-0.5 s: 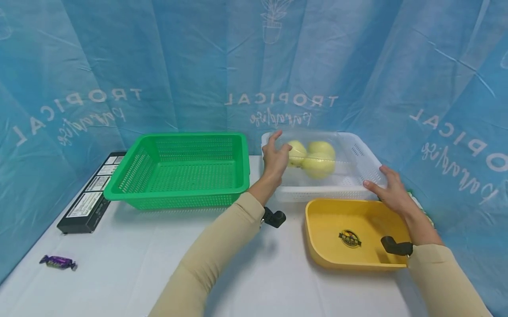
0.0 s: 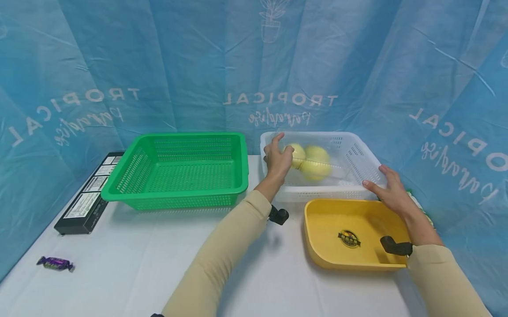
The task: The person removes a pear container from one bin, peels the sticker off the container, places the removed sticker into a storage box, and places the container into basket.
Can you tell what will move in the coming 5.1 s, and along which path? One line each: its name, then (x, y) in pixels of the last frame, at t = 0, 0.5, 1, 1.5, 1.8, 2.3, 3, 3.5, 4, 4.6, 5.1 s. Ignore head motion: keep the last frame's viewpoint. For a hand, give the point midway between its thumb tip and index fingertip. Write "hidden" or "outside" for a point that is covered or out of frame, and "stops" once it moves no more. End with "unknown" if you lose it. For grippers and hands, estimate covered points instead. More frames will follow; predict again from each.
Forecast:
left hand: (281, 140) (283, 143) (285, 146) (287, 152) (286, 155) (286, 155) (290, 156) (287, 166) (279, 175) (252, 184) (223, 186)

